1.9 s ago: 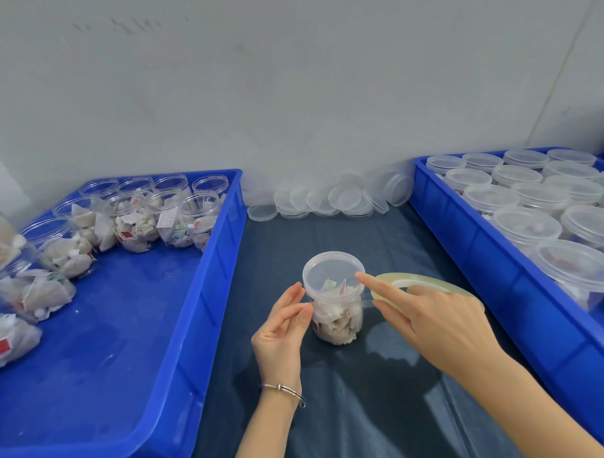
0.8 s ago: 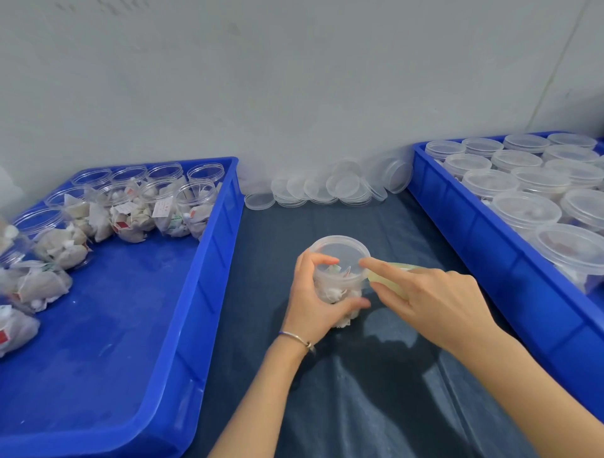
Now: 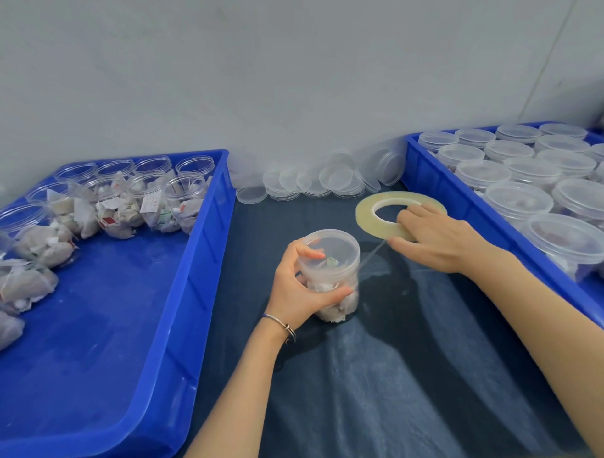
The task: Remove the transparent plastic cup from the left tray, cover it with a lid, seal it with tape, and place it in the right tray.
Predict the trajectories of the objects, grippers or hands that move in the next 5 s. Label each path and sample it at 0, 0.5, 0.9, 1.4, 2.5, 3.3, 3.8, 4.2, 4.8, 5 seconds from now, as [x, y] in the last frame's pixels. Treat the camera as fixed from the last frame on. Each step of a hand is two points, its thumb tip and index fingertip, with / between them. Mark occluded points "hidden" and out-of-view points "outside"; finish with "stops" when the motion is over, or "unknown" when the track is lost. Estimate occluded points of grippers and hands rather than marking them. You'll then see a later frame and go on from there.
clear plastic cup of sachets: [331, 277] [328, 277] [321, 274] [329, 274] [322, 293] [314, 278] [312, 272] [317, 260] [317, 261] [317, 255]
roll of clear tape: [401, 215] [358, 211] [360, 229] [392, 227] [360, 234] [376, 229] [377, 225] [379, 224] [382, 222] [376, 222]
left hand: [349, 294]/[321, 261] [342, 296]/[316, 258] [327, 297]/[301, 245] [365, 280]/[310, 238] [313, 316]/[309, 255] [347, 282]/[296, 241] [322, 273]/[297, 226] [346, 259]/[311, 231] [338, 259]/[310, 236] [342, 254]/[309, 240]
right hand: [390, 234]/[407, 235] [347, 228]/[363, 229] [355, 234]/[374, 247] [366, 249]/[388, 245] [346, 247]/[368, 251] [357, 257]/[368, 248] [358, 246]/[375, 248] [350, 244]/[371, 248] [354, 239]/[374, 244] [347, 240]/[370, 246]

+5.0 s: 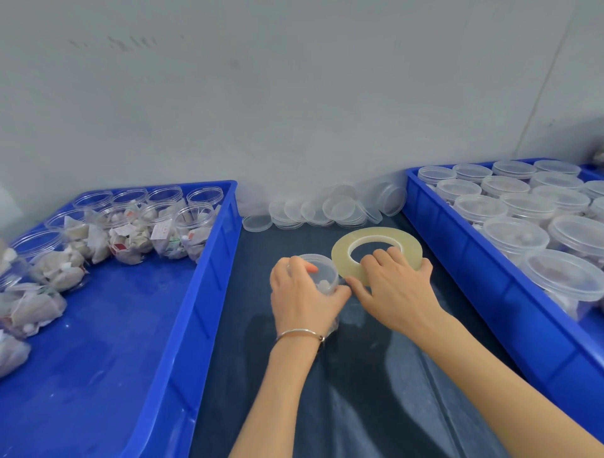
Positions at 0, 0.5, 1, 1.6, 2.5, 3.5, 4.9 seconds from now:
clear plastic cup of sachets: [319, 286] [320, 286] [321, 280] [328, 283] [335, 282] [332, 281] [575, 238]
roll of clear tape: [377, 255] [377, 257] [385, 259] [400, 268] [401, 263] [402, 266] [392, 313]
left hand: [343, 286]/[311, 271] [345, 277]/[312, 279] [344, 273]/[316, 275] [344, 272]/[331, 249] [354, 270]/[350, 246] [351, 270]/[346, 245] [594, 258]/[577, 204]
right hand: [349, 272]/[370, 278] [347, 271]/[370, 279] [351, 271]/[374, 282] [366, 268]/[384, 278] [370, 266]/[384, 269] [362, 281]/[388, 288] [562, 260]/outside

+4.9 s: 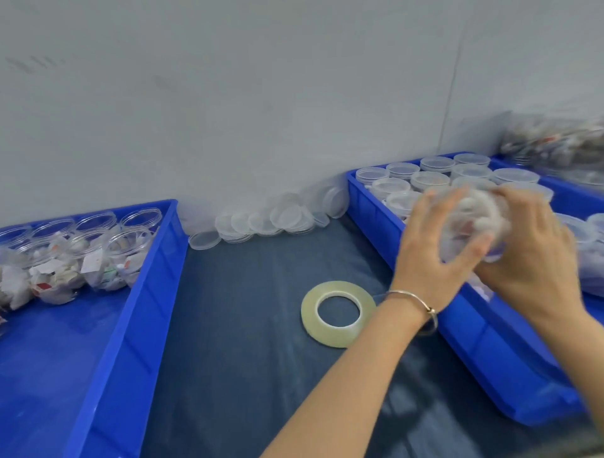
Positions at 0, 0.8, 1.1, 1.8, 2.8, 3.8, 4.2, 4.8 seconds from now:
clear plastic cup of sachets: [472, 225] [516, 258] [488, 236] [441, 208] stops
clear plastic cup of sachets: outside outside outside outside outside [189, 316] [249, 314] [256, 290]
right hand: [467, 244]/[502, 195] [511, 271]/[517, 271] [503, 280]/[483, 248] [400, 237]/[380, 218] [15, 394]/[3, 361] [221, 363]/[240, 308] [278, 361]/[260, 313] [303, 238]/[312, 224]

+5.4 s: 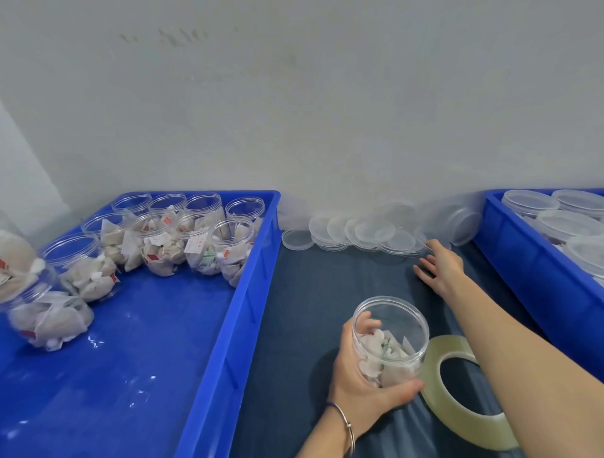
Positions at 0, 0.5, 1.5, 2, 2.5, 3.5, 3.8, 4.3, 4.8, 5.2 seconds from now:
roll of clear tape: [474, 389] [474, 389] [474, 389] [474, 389] [474, 389] [474, 389] [474, 389] [520, 422] outside outside
clear plastic cup of sachets: [389, 344] [388, 344] [391, 346] [391, 359] [390, 373] [416, 382] [428, 388] [455, 411] stops
translucent round lid: [400, 242] [404, 255] [413, 272] [388, 335] [397, 357] [427, 358] [443, 371] [449, 369] stops
translucent round lid: hidden [382, 262] [393, 271] stops
right hand: [423, 242]/[435, 246] [410, 276]/[419, 274] [404, 277]/[386, 248] [359, 359]/[344, 324] [365, 371]/[360, 308] [389, 364]/[382, 337] [441, 339]/[427, 303] outside/[511, 453] outside outside

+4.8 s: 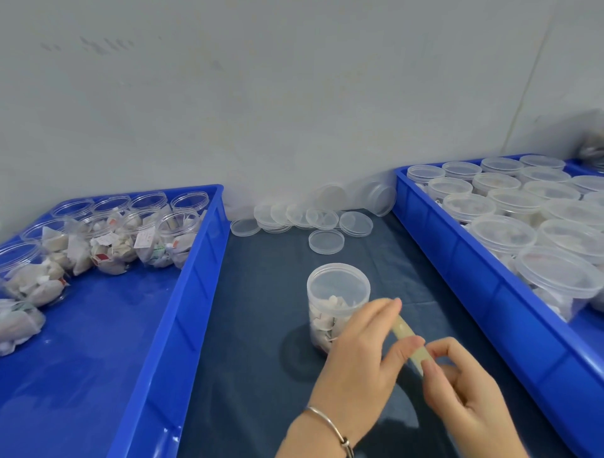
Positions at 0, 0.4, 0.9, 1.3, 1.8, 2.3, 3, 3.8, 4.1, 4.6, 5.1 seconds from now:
roll of clear tape: [412, 344] [421, 355] [395, 353] [406, 368] [412, 375] [424, 380] [447, 298] [443, 300] [439, 299] stops
left hand: [430, 338]/[405, 290] [395, 333]/[398, 333] [348, 327]/[352, 342] [377, 365]/[359, 334] [360, 367]/[372, 360] [341, 362]/[355, 365] [309, 322]/[311, 288] [306, 318]/[317, 286] [304, 318]/[315, 289] [306, 319]/[319, 288] [305, 316]/[319, 284]
right hand: [414, 364]/[422, 376] [398, 385]/[416, 383] [402, 373]/[394, 322] [403, 391]/[386, 327] [393, 390]/[375, 344] [392, 387]/[401, 329] [379, 317]/[372, 280] [374, 315]/[368, 294] [369, 311]/[359, 282] [388, 319]/[357, 273] [390, 314]/[360, 271]

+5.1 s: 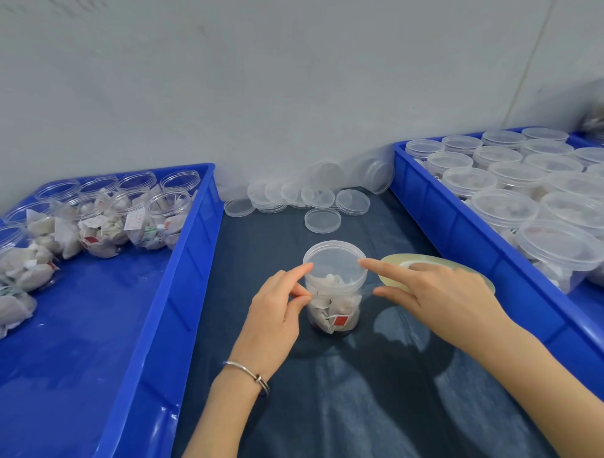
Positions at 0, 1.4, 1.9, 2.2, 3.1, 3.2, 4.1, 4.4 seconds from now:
roll of clear tape: [436, 278] [415, 304] [426, 241] [415, 227] [383, 236] [386, 240] [402, 230] [356, 241]
clear plastic cup of sachets: [335, 287] [338, 283] [332, 287] [334, 290] [326, 290] [326, 291] [326, 301] [323, 304]
translucent round lid: [335, 263] [338, 261] [331, 264] [333, 267] [324, 266] [325, 267] [326, 276] [323, 280]
left hand: [301, 293]/[315, 261] [358, 304]/[340, 261] [346, 312]/[333, 268] [346, 314]/[334, 270] [322, 311]/[297, 244] [338, 319]/[297, 249] [348, 322]/[317, 263] [336, 329]/[322, 262]
right hand: [388, 290]/[357, 247] [422, 310]/[441, 328] [409, 264]/[438, 267] [391, 247]/[422, 250] [369, 257]/[378, 259] [369, 260]/[379, 261] [386, 250]/[410, 251] [344, 256]/[366, 258]

